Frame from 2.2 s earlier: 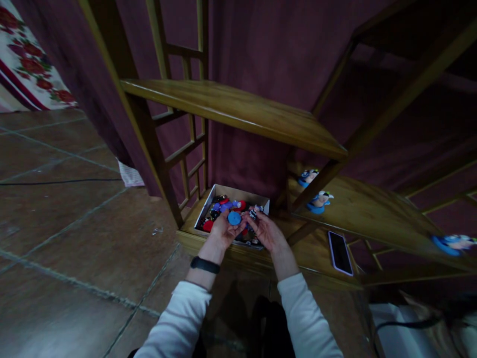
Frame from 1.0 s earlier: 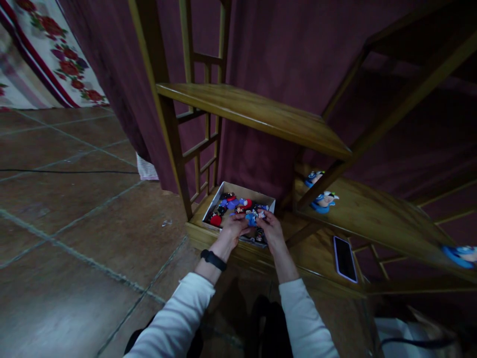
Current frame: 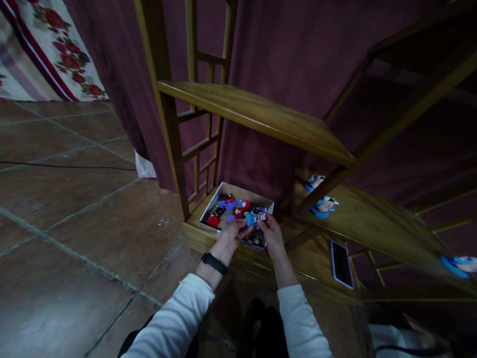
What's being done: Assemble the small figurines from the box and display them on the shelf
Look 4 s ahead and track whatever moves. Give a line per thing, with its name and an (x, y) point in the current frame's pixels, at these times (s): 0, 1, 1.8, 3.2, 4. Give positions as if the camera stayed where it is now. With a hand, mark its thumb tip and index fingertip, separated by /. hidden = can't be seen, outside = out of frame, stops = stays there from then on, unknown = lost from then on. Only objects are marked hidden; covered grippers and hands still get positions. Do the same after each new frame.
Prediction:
small white figurine: (261, 217) (259, 218) (252, 224) (257, 229) (258, 221)
left hand: (248, 221)/(245, 219) (252, 217)/(249, 220) (249, 222)/(242, 223) (257, 221)/(256, 219) (255, 227)/(256, 220)
right hand: (259, 220)/(259, 214) (257, 222)/(257, 215) (255, 227)/(249, 221) (265, 223)/(263, 218) (256, 226)/(255, 221)

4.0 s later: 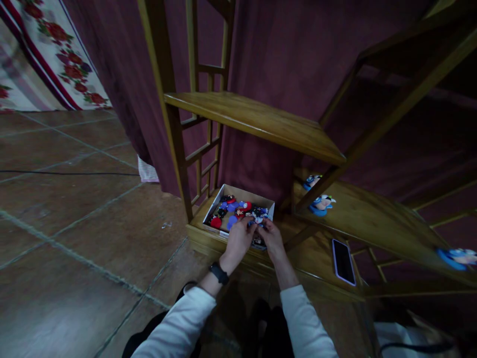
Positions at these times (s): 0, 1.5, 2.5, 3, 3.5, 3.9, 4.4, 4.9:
small white figurine: (259, 221) (269, 231) (256, 222) (256, 226) (257, 230) (264, 268) (270, 297) (280, 305)
round blue figurine base: (251, 222) hidden (256, 232) (256, 235) (256, 238) (263, 279) (268, 309) (275, 302)
left hand: (256, 227)/(257, 221) (260, 233)/(266, 230) (254, 227)/(254, 228) (254, 228)/(252, 229) (253, 232)/(253, 231) (260, 269)/(258, 263) (268, 300)/(270, 294) (271, 315)/(279, 299)
right hand: (257, 226)/(256, 221) (264, 231)/(264, 222) (260, 232)/(262, 227) (257, 232)/(260, 230) (265, 238)/(263, 235) (273, 279)/(270, 270) (278, 308)/(276, 295) (280, 309)/(281, 292)

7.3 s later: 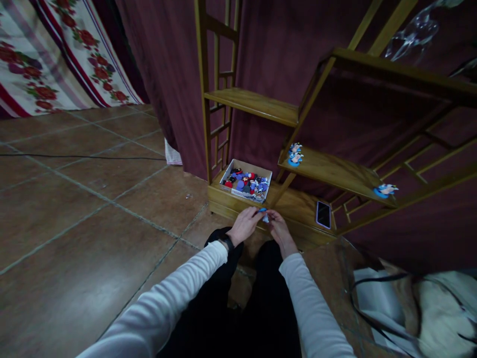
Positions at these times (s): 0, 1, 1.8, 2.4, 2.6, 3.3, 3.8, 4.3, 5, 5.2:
small white figurine: (266, 219) (259, 216) (257, 217) (258, 212) (257, 211) (258, 213) stops
round blue figurine base: (263, 211) (262, 214) (258, 222) (257, 218) stops
left hand: (258, 221)/(267, 215) (260, 218)/(261, 214) (256, 217)/(255, 216) stops
right hand: (266, 221)/(268, 213) (266, 217)/(266, 210) (262, 219)/(260, 214) (261, 217)/(260, 213) (260, 217)/(259, 213) stops

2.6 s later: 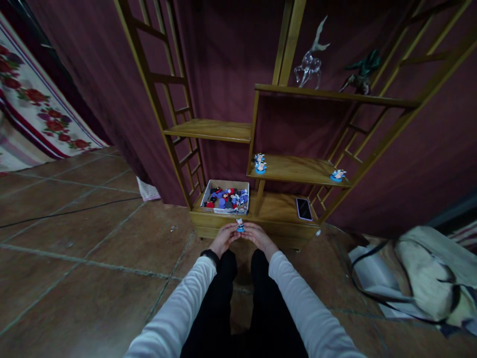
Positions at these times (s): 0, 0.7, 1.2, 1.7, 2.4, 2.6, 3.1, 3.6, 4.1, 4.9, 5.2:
small white figurine: (240, 224) (241, 225) (241, 225) (241, 226) (244, 226) (244, 226) (244, 225) (248, 226) (250, 227) (245, 226) (242, 225)

